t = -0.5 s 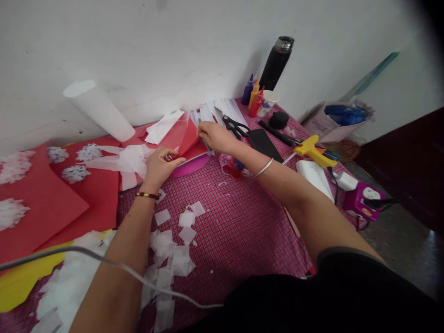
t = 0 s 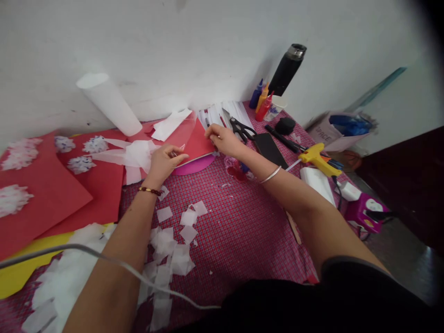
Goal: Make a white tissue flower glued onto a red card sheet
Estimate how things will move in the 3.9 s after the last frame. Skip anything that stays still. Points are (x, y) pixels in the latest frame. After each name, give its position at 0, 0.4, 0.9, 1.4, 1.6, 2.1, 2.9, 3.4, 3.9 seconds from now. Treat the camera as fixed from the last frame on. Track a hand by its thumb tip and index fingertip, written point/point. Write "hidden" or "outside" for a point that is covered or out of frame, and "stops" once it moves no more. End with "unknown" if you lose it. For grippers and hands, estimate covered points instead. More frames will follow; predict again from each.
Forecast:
red pencil: hidden hidden (207, 136) (211, 136) (214, 138) (222, 128) stops
right hand: (213, 138)/(206, 138) (219, 143)/(211, 140) (223, 147)/(212, 142) (220, 141)/(215, 139) (221, 140)/(219, 141) (216, 148)/(212, 146) (204, 170)/(194, 161) (206, 169)/(197, 159) (207, 166)/(200, 153)

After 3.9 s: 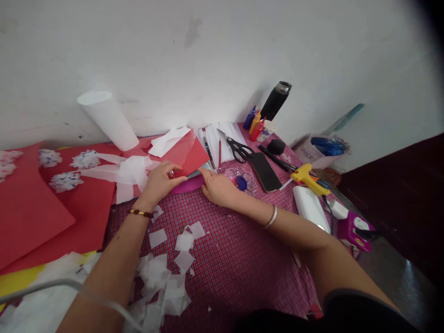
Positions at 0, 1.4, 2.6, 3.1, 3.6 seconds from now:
red card sheet: (191, 154) (187, 154) (185, 153) (181, 153) (186, 155)
clear plastic pack of coloured card: (175, 154) (172, 155) (169, 155) (167, 158) hidden
right hand: (205, 184)/(198, 171) (205, 165)/(200, 151) (211, 156)/(206, 146) (198, 148)/(196, 152) (199, 155)/(191, 153)

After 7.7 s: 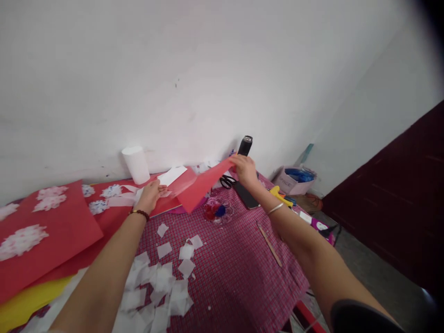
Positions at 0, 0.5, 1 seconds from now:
red card sheet: (203, 184) (308, 220) (273, 292)
clear plastic pack of coloured card: (170, 190) (181, 201) (181, 201)
left hand: (161, 179)/(163, 181) (227, 189)/(239, 190) (241, 291)/(244, 282)
right hand: (235, 165)/(228, 160) (317, 164)/(289, 148) (301, 240)/(269, 241)

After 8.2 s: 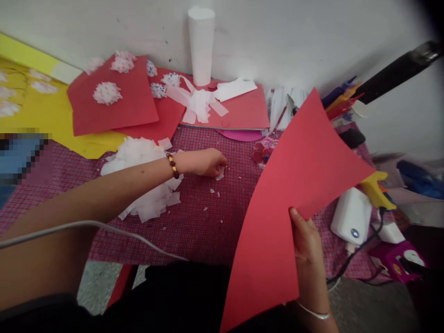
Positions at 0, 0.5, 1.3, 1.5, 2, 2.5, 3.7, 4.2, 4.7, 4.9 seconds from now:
red card sheet: (288, 197) (258, 204) (225, 203) (223, 202) (222, 199) (227, 201) (232, 187) stops
clear paint palette with red and blue paint: (264, 151) (264, 151) (264, 151) (277, 155) (287, 151) stops
small white tissue square: (220, 174) (131, 155) hidden hidden hidden hidden hidden hidden hidden hidden
left hand: (218, 173)/(221, 178) (131, 161)/(127, 164) (200, 278)/(231, 252) (208, 260)/(230, 253) (212, 263)/(225, 250) (217, 259)/(225, 252) unknown
right hand: (291, 210)/(292, 196) (274, 211)/(275, 205) (278, 189)/(272, 184) (279, 175)/(275, 169) (285, 168)/(282, 170) (263, 188)/(262, 175) (260, 166)/(254, 162) (261, 168)/(256, 162) (256, 179)/(254, 180) (257, 180)/(254, 182)

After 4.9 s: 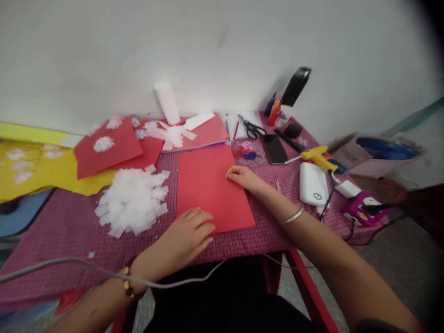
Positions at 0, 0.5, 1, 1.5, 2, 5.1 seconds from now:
left hand: (211, 234)/(215, 230) (204, 256)/(218, 223) (206, 252)/(218, 226) (208, 247)/(219, 228) (203, 237)/(217, 228) (204, 213)/(216, 196)
right hand: (228, 178)/(227, 181) (251, 201)/(250, 190) (255, 214)/(254, 201) (256, 214)/(254, 202) (254, 218)/(251, 203) (266, 192)/(257, 187)

